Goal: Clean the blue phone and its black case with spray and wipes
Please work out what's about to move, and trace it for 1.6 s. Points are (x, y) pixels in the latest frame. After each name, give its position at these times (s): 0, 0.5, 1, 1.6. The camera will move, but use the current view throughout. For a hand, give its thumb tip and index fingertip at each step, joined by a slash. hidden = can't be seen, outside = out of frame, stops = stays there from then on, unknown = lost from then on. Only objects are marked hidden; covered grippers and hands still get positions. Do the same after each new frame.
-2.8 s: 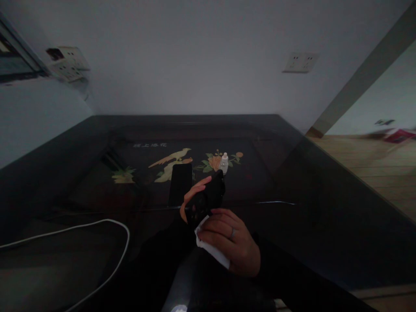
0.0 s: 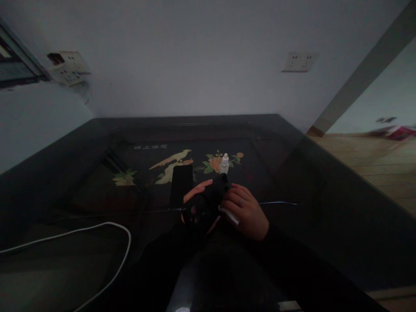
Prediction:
phone in black case: (205, 205) (206, 205) (203, 206) (213, 213)
white wipe: (229, 215) (221, 237) (230, 208) (246, 186)
left hand: (218, 213)/(204, 190) (206, 211)/(207, 194) (219, 211)/(205, 186) (204, 194)/(230, 199)
right hand: (223, 210)/(219, 208) (217, 234)/(207, 231) (224, 207)/(219, 204) (248, 185)/(240, 174)

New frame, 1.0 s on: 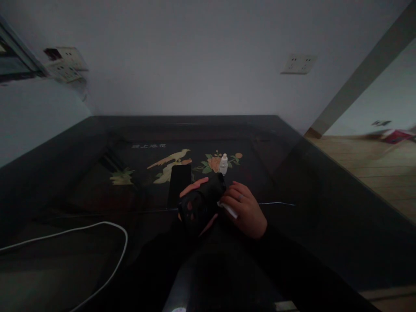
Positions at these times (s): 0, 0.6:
phone in black case: (202, 206) (211, 213)
white wipe: (228, 209) (244, 187)
left hand: (217, 211)/(204, 187) (202, 194)/(228, 199)
right hand: (222, 207)/(217, 204) (246, 186)/(239, 174)

